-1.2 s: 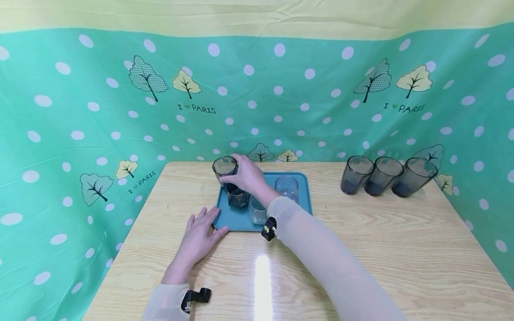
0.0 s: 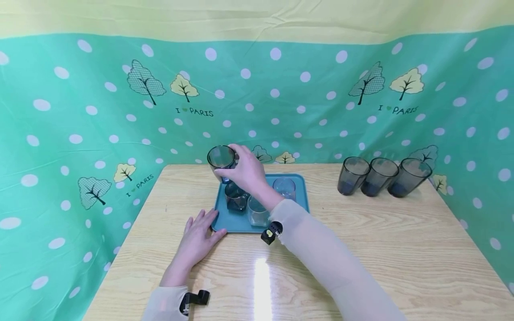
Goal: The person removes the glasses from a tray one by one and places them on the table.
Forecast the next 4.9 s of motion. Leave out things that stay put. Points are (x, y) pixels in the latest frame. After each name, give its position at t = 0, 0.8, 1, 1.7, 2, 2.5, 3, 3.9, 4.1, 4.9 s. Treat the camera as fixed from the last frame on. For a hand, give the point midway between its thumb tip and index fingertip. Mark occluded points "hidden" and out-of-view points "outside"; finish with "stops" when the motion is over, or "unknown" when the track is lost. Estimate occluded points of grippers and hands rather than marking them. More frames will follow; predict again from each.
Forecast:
tall smoky gray glass: (222, 163) (268, 144) (282, 145) (315, 160) (320, 168) (322, 174) (323, 176) (322, 178) (323, 177) (325, 173)
right hand: (218, 157) (265, 137) (279, 139) (315, 154) (321, 162) (324, 168) (325, 169) (328, 182) (319, 186) (305, 182)

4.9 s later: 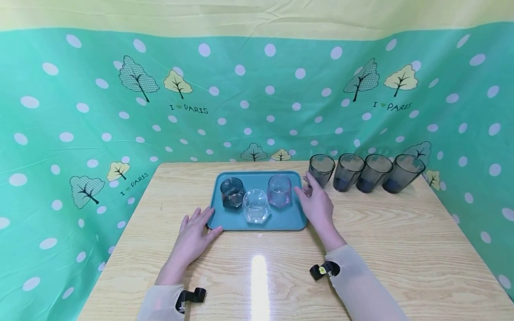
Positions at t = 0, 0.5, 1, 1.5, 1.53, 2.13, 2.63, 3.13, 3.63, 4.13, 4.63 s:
short pink faceted glass: (279, 192) (279, 192) (279, 192) (280, 190) (280, 190) (284, 189) (301, 190) (314, 192) (317, 193) (322, 195) (324, 196)
right hand: (300, 179) (297, 176) (279, 180) (276, 186) (276, 187) (281, 184) (298, 186) (312, 187) (317, 187) (321, 191) (324, 193)

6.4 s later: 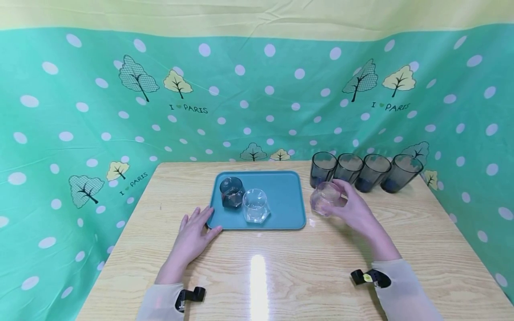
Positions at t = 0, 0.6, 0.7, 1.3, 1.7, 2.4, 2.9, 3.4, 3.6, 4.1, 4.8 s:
short clear faceted glass: (255, 206) (255, 206) (255, 206) (255, 206) (255, 206) (256, 205) (256, 206) (257, 206) (257, 206) (257, 206) (263, 199)
right hand: (327, 192) (316, 177) (310, 176) (263, 186) (253, 192) (251, 201) (250, 205) (251, 205) (251, 205) (251, 205) (257, 198)

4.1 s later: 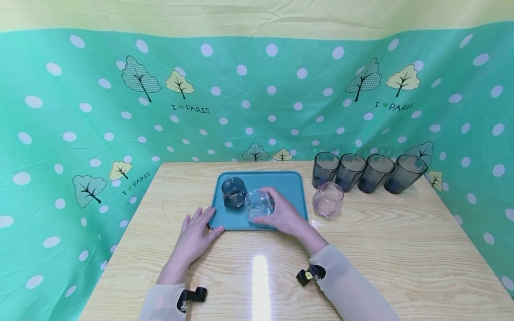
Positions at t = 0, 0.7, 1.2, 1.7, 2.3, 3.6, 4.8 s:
short clear faceted glass: (259, 206) (265, 199) (274, 194) (290, 190) (322, 182) (368, 188) (360, 200)
right hand: (253, 205) (259, 199) (269, 194) (286, 189) (319, 181) (368, 184) (361, 197)

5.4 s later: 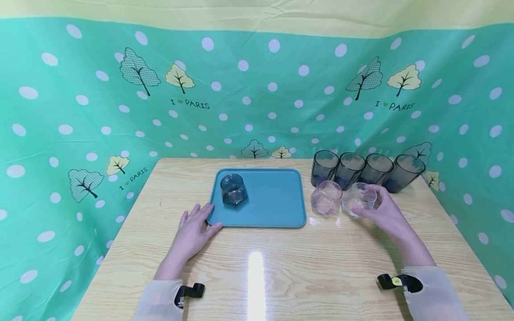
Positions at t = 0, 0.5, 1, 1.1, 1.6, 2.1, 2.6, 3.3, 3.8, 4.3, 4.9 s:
right hand: (359, 196) (365, 189) (356, 172) (350, 170) (304, 168) (264, 174) (246, 178) (231, 185) (230, 187) stops

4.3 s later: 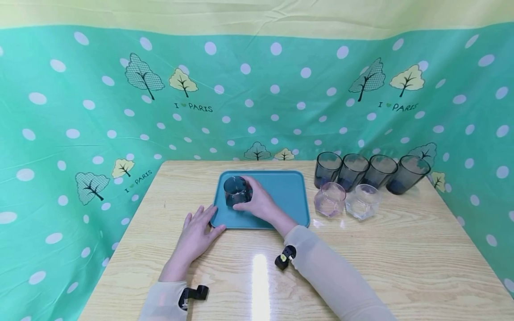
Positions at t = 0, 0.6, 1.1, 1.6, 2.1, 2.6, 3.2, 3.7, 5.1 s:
short dark faceted glass: (237, 192) (237, 191) (240, 191) (250, 189) (272, 188) (297, 187) (332, 186) (365, 184) (412, 197)
right hand: (233, 191) (234, 191) (237, 191) (248, 189) (269, 188) (296, 187) (333, 185) (365, 183) (415, 194)

